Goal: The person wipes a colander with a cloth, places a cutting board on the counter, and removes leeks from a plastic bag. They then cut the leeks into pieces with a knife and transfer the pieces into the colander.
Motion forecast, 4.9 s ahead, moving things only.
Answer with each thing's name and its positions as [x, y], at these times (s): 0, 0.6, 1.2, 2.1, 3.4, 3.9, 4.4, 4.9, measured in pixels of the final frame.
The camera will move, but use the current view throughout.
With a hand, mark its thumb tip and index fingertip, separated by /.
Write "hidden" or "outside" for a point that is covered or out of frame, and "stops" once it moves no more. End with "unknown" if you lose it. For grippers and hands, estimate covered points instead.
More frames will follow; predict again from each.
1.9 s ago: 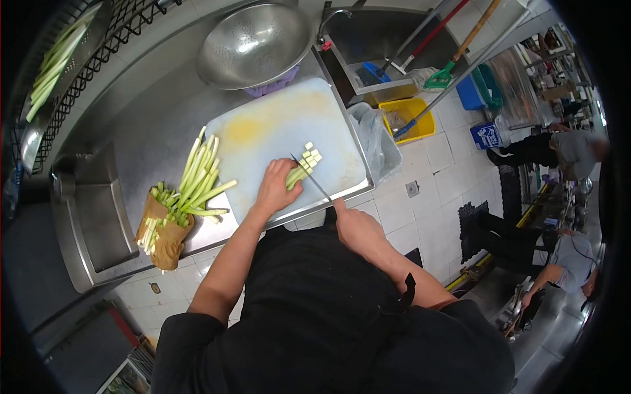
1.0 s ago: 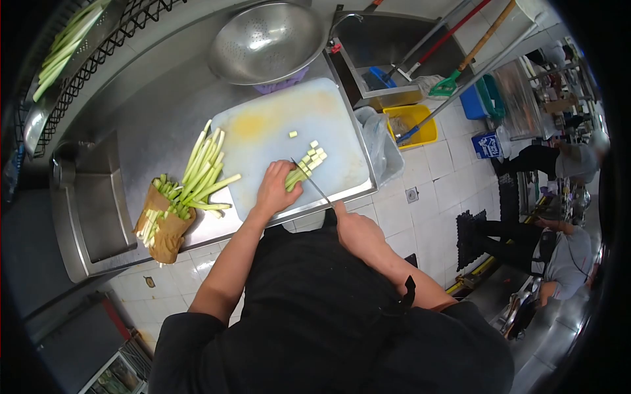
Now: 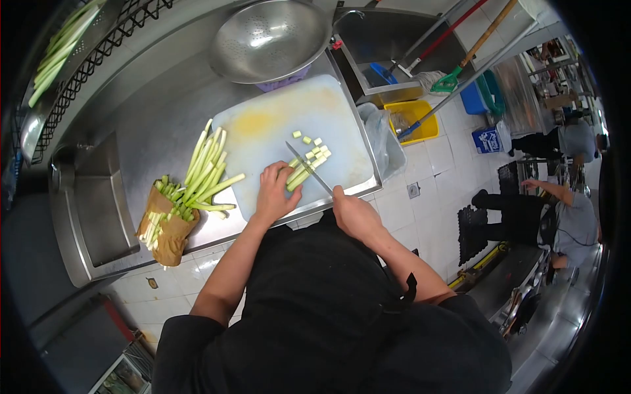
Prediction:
cleaver knife: [311, 169] [311, 172] [297, 168] [289, 167] [303, 165] [306, 175] [302, 177] [289, 167]
bunch of leek stalks: [300, 174] [301, 175] [298, 176] [292, 179] [312, 153] stops
left hand: [298, 184]/[293, 170] [297, 183]/[294, 171] [296, 182]/[293, 169] [291, 184]/[288, 174] [279, 189]/[274, 172] [276, 177]/[268, 166] [280, 170]/[278, 162] [281, 170]/[279, 161]
right hand: [337, 202]/[341, 197] [339, 206]/[339, 198] [329, 204]/[327, 195] [321, 200]/[319, 191] [328, 193]/[332, 189] [330, 201]/[335, 199] [326, 203]/[332, 201] [318, 197]/[318, 190]

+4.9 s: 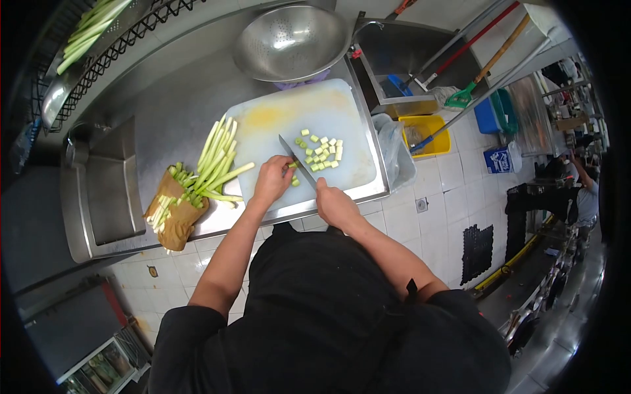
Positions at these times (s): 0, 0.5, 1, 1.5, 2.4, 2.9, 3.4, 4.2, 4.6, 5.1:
cleaver knife: [300, 164] [325, 169] [319, 177] [389, 181] [373, 176] [338, 175] [348, 109] [345, 149] [318, 168] [320, 174]
bunch of leek stalks: [321, 152] [321, 152] [321, 152] [321, 152] [330, 147] [320, 140] [288, 51] [285, 56] stops
left hand: [292, 168]/[291, 159] [286, 159]/[285, 150] [279, 157]/[286, 156] [311, 178]/[310, 169] [343, 148]/[325, 127] [334, 134]/[329, 127] [311, 34]/[299, 35] [309, 146]/[299, 123] [304, 149]/[295, 136] [296, 167]/[290, 153]
right hand: [326, 196]/[326, 190] [338, 192]/[337, 194] [333, 199]/[326, 195] [394, 205]/[388, 202] [385, 198]/[382, 204] [336, 184]/[337, 190] [353, 136]/[353, 146] [354, 175]/[353, 175] [333, 186]/[333, 188] [336, 193]/[335, 196]

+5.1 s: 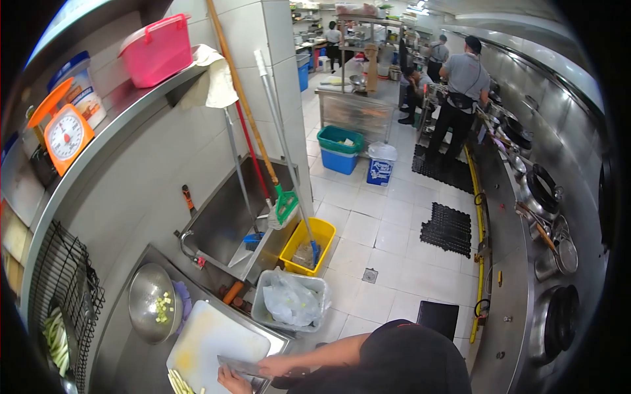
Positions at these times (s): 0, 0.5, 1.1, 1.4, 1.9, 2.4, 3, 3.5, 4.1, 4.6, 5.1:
cleaver knife: [240, 366] [208, 348] [217, 343] [203, 343] [216, 343] [242, 330] [245, 340] [242, 351] [235, 349] stops
bunch of leek stalks: hidden hidden hidden [176, 386] [172, 387] [213, 364] [233, 365] [238, 365] stops
left hand: [233, 368]/[223, 362] [163, 330]/[157, 323] [184, 392]/[176, 386] [185, 391]/[173, 383] [173, 382]/[166, 378] [214, 366]/[211, 362] [228, 364]/[218, 352] [232, 362]/[229, 356] [246, 367]/[239, 359] [243, 367]/[237, 360] [241, 364]/[233, 356]
right hand: [260, 368]/[265, 368] [223, 357]/[227, 354] [239, 356]/[243, 352] [226, 354]/[229, 350] [239, 354]/[242, 349] [261, 344]/[266, 340] [267, 349]/[271, 345] [266, 360]/[270, 357] [258, 361]/[262, 358] [263, 362]/[267, 359] [263, 363]/[264, 360]

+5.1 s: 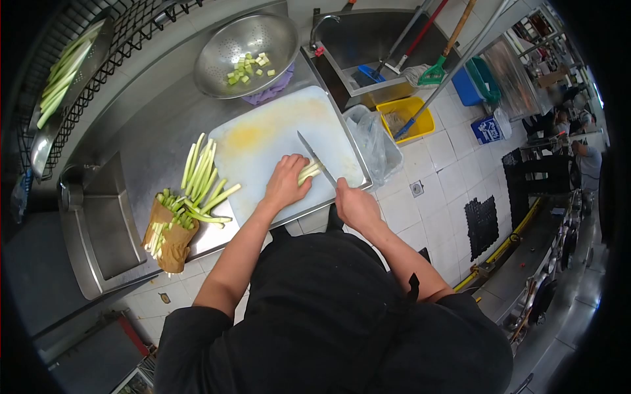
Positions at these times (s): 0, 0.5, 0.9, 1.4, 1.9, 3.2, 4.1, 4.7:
cleaver knife: [318, 160] [305, 148] [360, 140] [370, 125] [327, 151] [313, 171] [310, 178] [307, 180]
bunch of leek stalks: [306, 174] [304, 176] [296, 176] [294, 182] [302, 176] [304, 173] [299, 175] [295, 178]
left hand: [308, 175]/[307, 161] [308, 176]/[308, 162] [300, 181]/[292, 162] [290, 208]/[274, 172] [305, 183]/[300, 164] [304, 177]/[303, 163] [298, 181]/[296, 167] [294, 184]/[291, 168]
right hand: [340, 191]/[343, 189] [327, 180]/[328, 176] [369, 169]/[372, 163] [377, 160]/[382, 157] [345, 183]/[350, 179] [334, 205]/[337, 200] [336, 211]/[336, 206] [335, 214]/[338, 207]

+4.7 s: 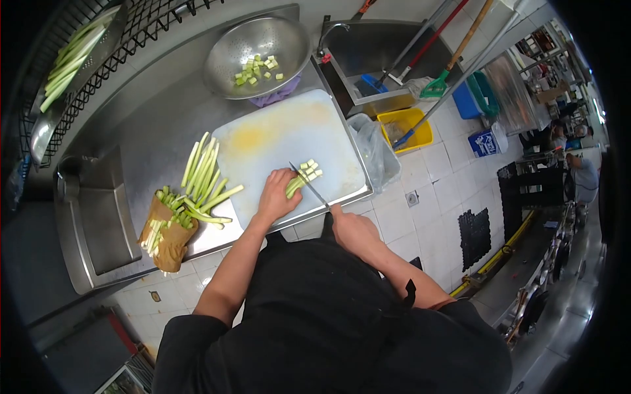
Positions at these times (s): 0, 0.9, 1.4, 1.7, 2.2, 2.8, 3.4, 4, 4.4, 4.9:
cleaver knife: [311, 185] [307, 191] [300, 186] [295, 189] [293, 196] [283, 183] [274, 183] [290, 181] [286, 203] [284, 202]
bunch of leek stalks: [298, 182] [292, 186] [288, 189] [286, 190] [282, 190] [281, 190] [279, 190] [293, 164] stops
left hand: [297, 188]/[295, 173] [292, 190]/[287, 177] [287, 195]/[283, 180] [286, 195]/[282, 181] [281, 198]/[275, 184] [279, 198]/[271, 184] [277, 197]/[270, 187] [282, 203]/[274, 188] [268, 200]/[267, 193] [267, 197]/[264, 190]
right hand: [337, 220]/[340, 213] [335, 223]/[337, 215] [334, 217]/[332, 209] [324, 221]/[323, 213] [326, 226]/[327, 217] [317, 214]/[316, 207] [306, 212]/[305, 206] [319, 210]/[322, 206] [320, 229]/[322, 222] [321, 228]/[319, 218]

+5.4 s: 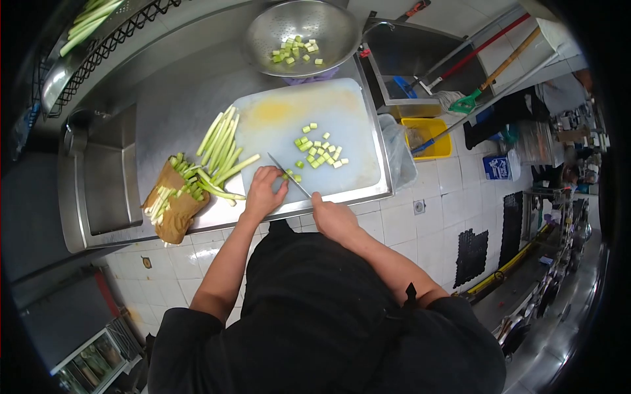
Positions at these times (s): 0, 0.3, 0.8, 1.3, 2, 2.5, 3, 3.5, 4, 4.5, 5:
cleaver knife: [291, 177] [301, 169] [369, 165] [338, 177] [342, 113] [328, 128] [329, 116] [340, 135] [361, 152] [363, 154] [357, 152]
bunch of leek stalks: [318, 151] [320, 152] [329, 150] [325, 147] [305, 40] [296, 51] stops
pair of leek stalks: hidden hidden hidden hidden hidden hidden [252, 175] [248, 169] [340, 165] [345, 161] [346, 164]
left hand: [282, 179]/[280, 172] [276, 174]/[272, 167] [344, 162]/[331, 124] [341, 141]/[329, 132] [317, 31]/[305, 25] [270, 130]/[265, 132] [366, 128]/[367, 123] [237, 174]/[237, 159] [322, 167]/[329, 154] [334, 146]/[337, 138] [337, 166]/[337, 154]
right hand: [321, 210]/[320, 202] [328, 201]/[327, 193] [372, 188]/[372, 191] [339, 185]/[342, 190] [351, 139]/[355, 143] [347, 158]/[349, 157] [355, 169]/[355, 161] [356, 163]/[360, 162] [368, 181]/[373, 181] stops

